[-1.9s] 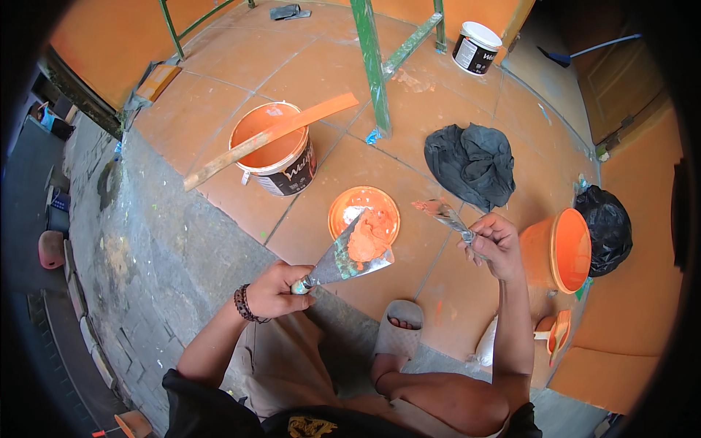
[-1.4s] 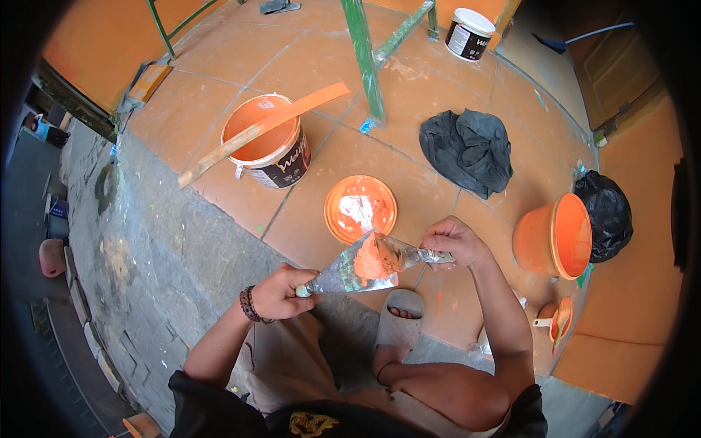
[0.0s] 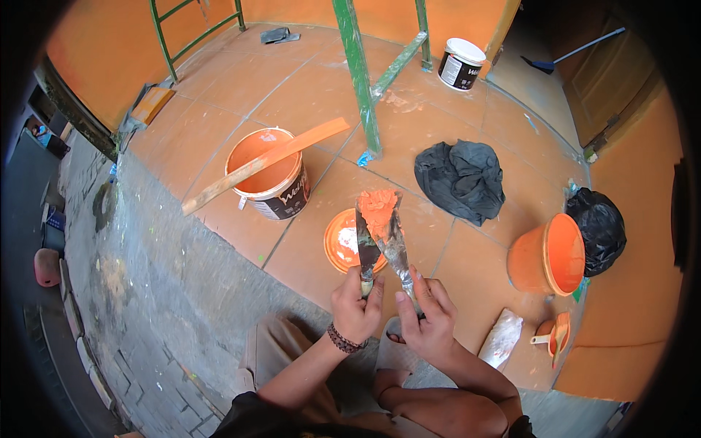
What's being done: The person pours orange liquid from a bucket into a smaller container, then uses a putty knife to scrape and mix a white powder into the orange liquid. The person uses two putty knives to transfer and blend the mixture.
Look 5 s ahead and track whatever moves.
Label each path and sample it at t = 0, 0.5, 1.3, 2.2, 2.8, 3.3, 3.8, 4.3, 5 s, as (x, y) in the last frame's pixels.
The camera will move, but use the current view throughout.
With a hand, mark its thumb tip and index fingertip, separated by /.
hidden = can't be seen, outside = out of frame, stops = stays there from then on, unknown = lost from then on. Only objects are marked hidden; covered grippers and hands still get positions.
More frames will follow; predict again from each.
wide metal putty knife: (368, 245) (346, 247) (342, 264) (338, 296) (332, 285) (328, 285) (332, 274) (299, 252) (309, 245)
narrow metal putty knife: (398, 254) (396, 253) (429, 259) (418, 262) (374, 254) (398, 265) (398, 271) (408, 273) (399, 238)
left hand: (378, 277)/(370, 266) (336, 276)/(331, 264) (328, 307)/(320, 305) (310, 328)/(303, 323) (311, 325)/(306, 319) (305, 324)/(301, 318) (314, 318)/(309, 314) (317, 283)/(309, 287) (332, 266)/(324, 271)
right hand: (401, 296)/(411, 271) (405, 286)/(413, 260) (455, 276)/(437, 270) (439, 248)/(443, 256) (392, 271)/(391, 254) (409, 283)/(409, 270) (411, 289)/(412, 274) (417, 290)/(421, 278) (419, 251)/(416, 239)

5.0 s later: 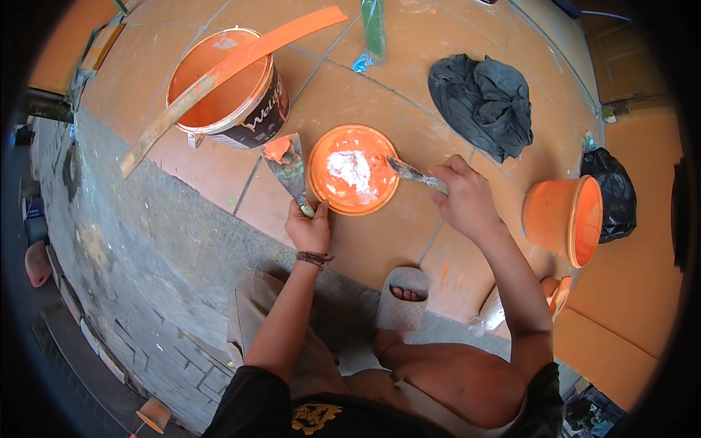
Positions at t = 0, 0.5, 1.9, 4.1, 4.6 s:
narrow metal putty knife: (414, 174) (400, 167) (394, 149) (406, 148) (400, 132)
right hand: (439, 193)/(437, 177) (428, 183)/(421, 176) (419, 163)/(415, 160) (434, 149)/(428, 139) (417, 119)/(413, 111)

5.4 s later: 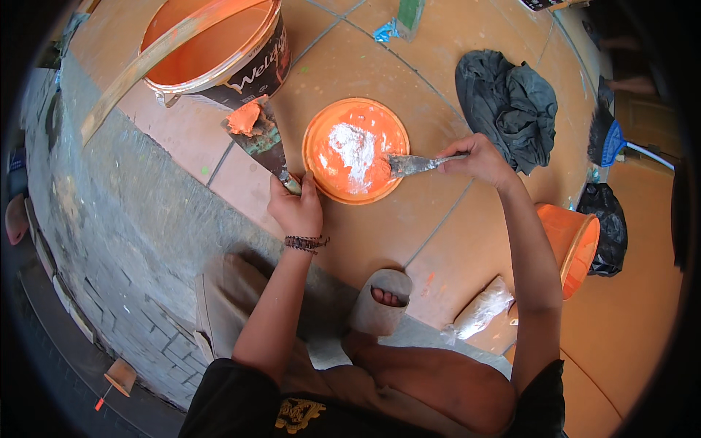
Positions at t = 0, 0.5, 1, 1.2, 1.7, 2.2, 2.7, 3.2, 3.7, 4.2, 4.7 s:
wide metal putty knife: (268, 150) (271, 146) (346, 199) (346, 275) (315, 299) (298, 201) (285, 226) (307, 216) (316, 236) (329, 254) (333, 262)
narrow metal putty knife: (416, 164) (392, 195) (479, 186) (549, 219) (507, 246) (569, 230) (484, 227) (450, 229) (422, 216) (501, 245) (479, 229)
left hand: (306, 174)/(298, 178) (308, 173)/(298, 177) (328, 259)/(302, 249) (310, 344)/(284, 312) (253, 347)/(230, 337) (239, 273)/(223, 255) (225, 271)/(213, 257) (263, 273)/(242, 262) (242, 274)/(242, 259) (259, 302)/(252, 281) (268, 316)/(264, 295)
right hand: (444, 171)/(439, 161) (419, 204)/(414, 196) (501, 230)/(498, 188) (540, 265)/(567, 217) (511, 257)/(542, 268) (555, 271)/(581, 254) (533, 253)/(521, 227) (469, 279)/(469, 252) (442, 251)/(430, 225) (491, 270)/(522, 248) (503, 231)/(527, 250)

